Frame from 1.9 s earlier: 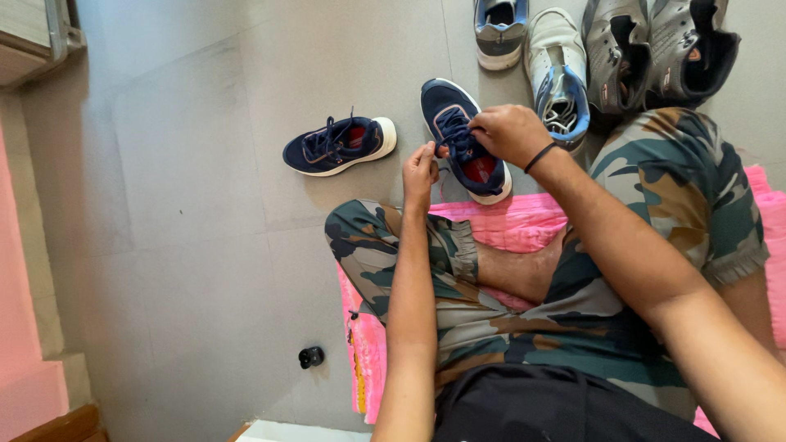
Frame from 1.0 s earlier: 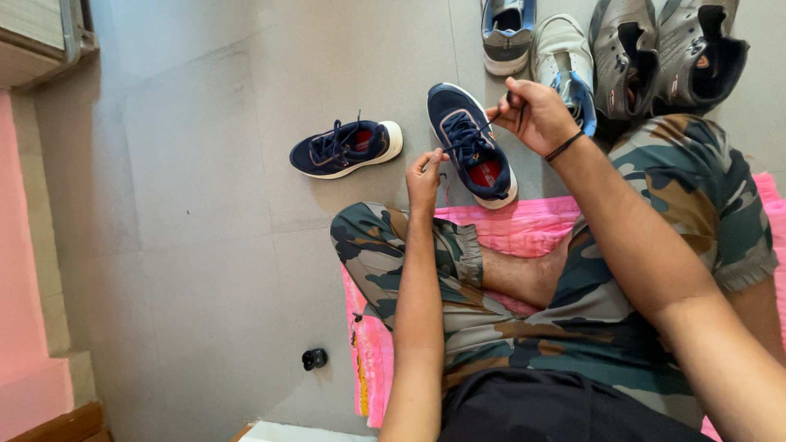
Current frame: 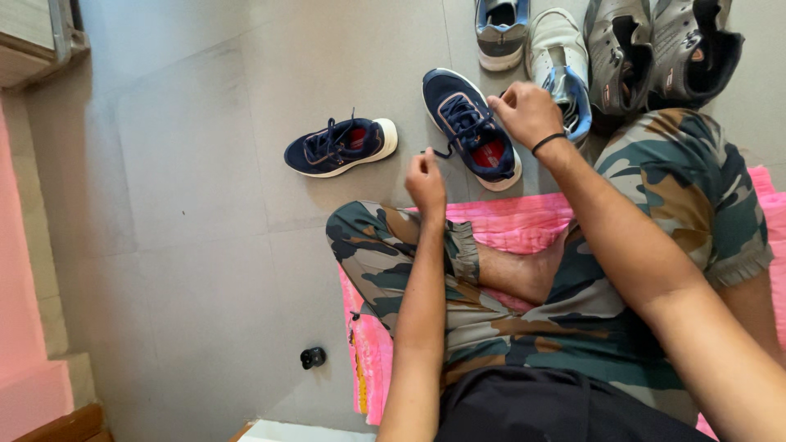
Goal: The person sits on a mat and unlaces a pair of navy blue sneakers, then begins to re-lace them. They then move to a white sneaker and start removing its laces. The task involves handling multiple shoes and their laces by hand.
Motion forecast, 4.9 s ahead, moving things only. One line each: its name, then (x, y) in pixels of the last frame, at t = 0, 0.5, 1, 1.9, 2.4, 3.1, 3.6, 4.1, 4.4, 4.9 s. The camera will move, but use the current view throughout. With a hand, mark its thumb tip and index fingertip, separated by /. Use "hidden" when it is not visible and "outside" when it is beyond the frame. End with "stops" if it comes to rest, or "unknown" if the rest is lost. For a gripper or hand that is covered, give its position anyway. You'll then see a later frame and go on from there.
navy blue sneaker: (472, 129) (474, 127) (469, 131) (468, 137) (468, 135) (470, 137) (467, 138) (466, 147) stops
left hand: (432, 149)/(434, 160) (447, 133)/(450, 140) (429, 122)/(438, 124) (454, 146)/(455, 138) (454, 146)/(455, 139) (456, 144)/(451, 141) (466, 145)/(460, 138) (466, 143)/(462, 140) (460, 145)/(455, 143) (457, 144)/(451, 144)
right hand: (490, 102)/(506, 103) (486, 118)/(494, 116) (495, 90)/(496, 95) (486, 136)/(479, 131) (489, 134)/(484, 130) (479, 136)/(490, 135) (462, 131)/(460, 137) (469, 134)/(469, 138) (471, 138)/(470, 143) (463, 152)/(469, 143)

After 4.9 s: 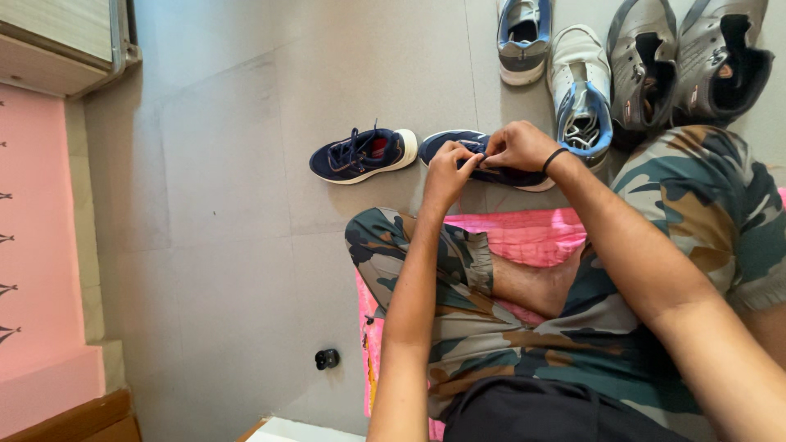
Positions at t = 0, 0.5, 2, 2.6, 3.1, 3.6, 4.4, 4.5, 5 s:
left hand: (480, 156)/(474, 157) (476, 163)/(472, 163) (480, 162)/(480, 157) (477, 167)/(477, 161) (490, 167)/(490, 163) (488, 161)/(492, 159) (470, 156)/(476, 159) (468, 156)/(476, 159) (447, 157)/(457, 164)
right hand: (486, 165)/(492, 156) (487, 165)/(490, 159) (488, 162)/(494, 156) (494, 166)/(500, 162) (495, 157)/(498, 156) (496, 166)/(499, 161) (493, 155)/(497, 145) (492, 156)/(496, 146) (502, 117)/(499, 122)

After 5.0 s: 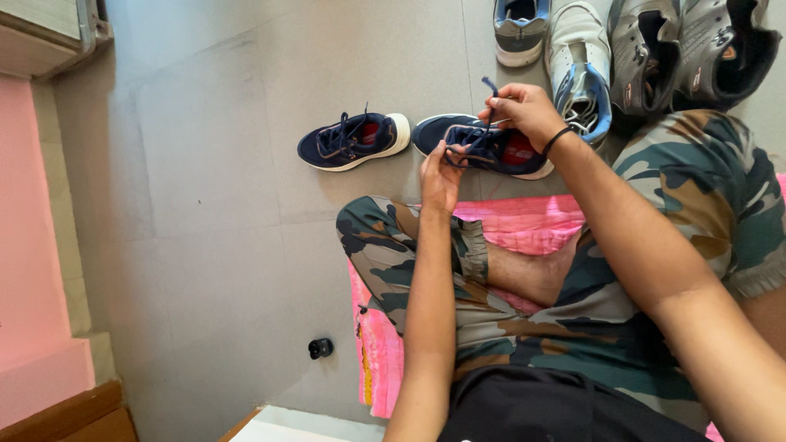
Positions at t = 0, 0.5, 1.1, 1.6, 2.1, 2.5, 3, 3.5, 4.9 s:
navy blue sneaker: (484, 146) (479, 149) (475, 156) stops
left hand: (438, 143)/(447, 150) (452, 138)/(452, 126) (469, 153)/(463, 152) (467, 160)/(460, 160) (470, 164)/(463, 164) (471, 163)/(464, 162) (474, 162)/(464, 158) (469, 152)/(469, 162) (463, 154)/(463, 160)
right hand: (493, 100)/(490, 106) (498, 94)/(493, 98) (496, 143)/(495, 140) (500, 146)/(501, 145) (504, 155)/(505, 157) (497, 165)/(502, 160) (475, 150)/(482, 159) (466, 145)/(470, 157) (462, 165)/(475, 155)

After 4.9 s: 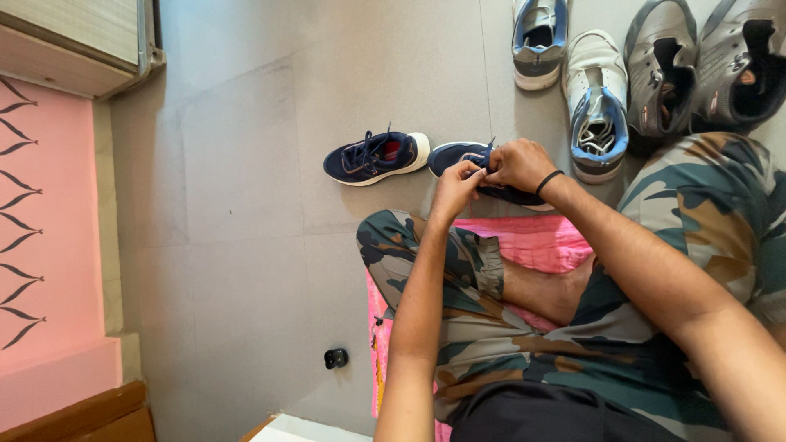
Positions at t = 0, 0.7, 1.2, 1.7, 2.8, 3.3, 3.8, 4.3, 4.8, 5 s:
right hand: (483, 181)/(497, 172) (497, 173)/(491, 172) (498, 167)/(493, 161) (498, 169)/(499, 168) (503, 168)/(501, 159) (504, 166)/(502, 158) (503, 166)/(503, 159) stops

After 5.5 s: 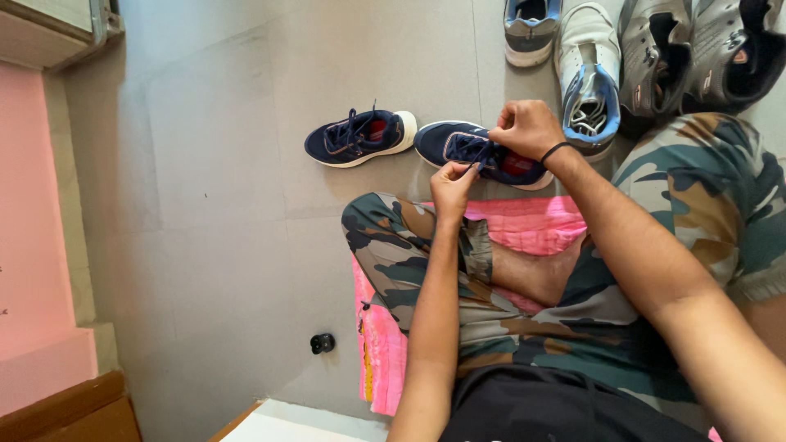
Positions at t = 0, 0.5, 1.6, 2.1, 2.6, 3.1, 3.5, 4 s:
left hand: (476, 166)/(474, 170) (482, 158)/(471, 155) (479, 151)/(472, 151) (475, 157)/(471, 146) (480, 168)/(479, 158) (482, 171)/(481, 160) (481, 172)/(481, 161) (484, 182)/(474, 169)
right hand: (494, 133)/(505, 130) (483, 141)/(484, 132) (474, 146)/(473, 134) (480, 139)/(478, 132) (486, 124)/(486, 121) (486, 121)/(487, 119) (486, 121)/(487, 119) (496, 126)/(500, 115)

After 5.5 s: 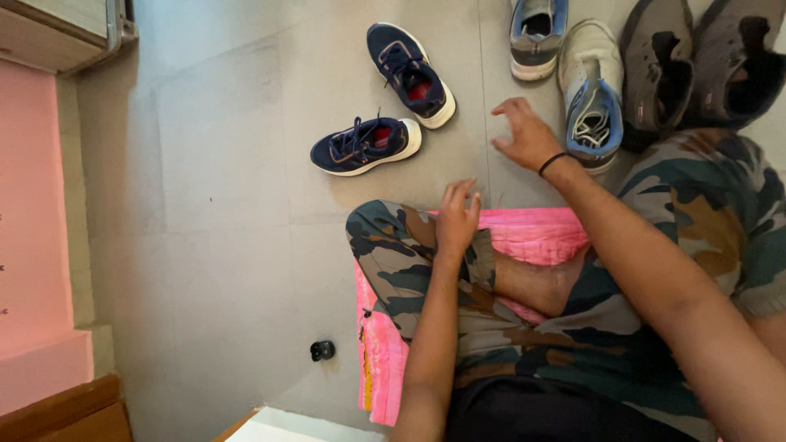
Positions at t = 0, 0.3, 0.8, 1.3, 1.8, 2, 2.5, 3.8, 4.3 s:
navy blue sneaker: (411, 76) (411, 76) (411, 76) (406, 66) (397, 95) (401, 93) (412, 89) stops
navy blue sneaker: (366, 146) (366, 146) (366, 146) (355, 141) (344, 152) stops
white sneaker with blue lining: (538, 27) (538, 27) (526, 33) (492, 56) (508, 72) (502, 97) (495, 117) (504, 116) (506, 115)
left hand: (478, 195)/(474, 179) (498, 214)/(495, 200) (481, 198)/(475, 184) (436, 113)/(417, 89) (409, 155)/(393, 143) (409, 150)/(394, 132) (501, 176)/(493, 154) (494, 175)/(495, 169) (493, 173)/(492, 164)
right hand: (496, 141)/(496, 110) (515, 95)/(525, 61) (515, 94)/(523, 45) (516, 101)/(523, 88) (522, 125)/(526, 115) (512, 148)/(513, 137) (519, 142)/(510, 127) (509, 134)/(524, 124) (531, 94)/(528, 105)

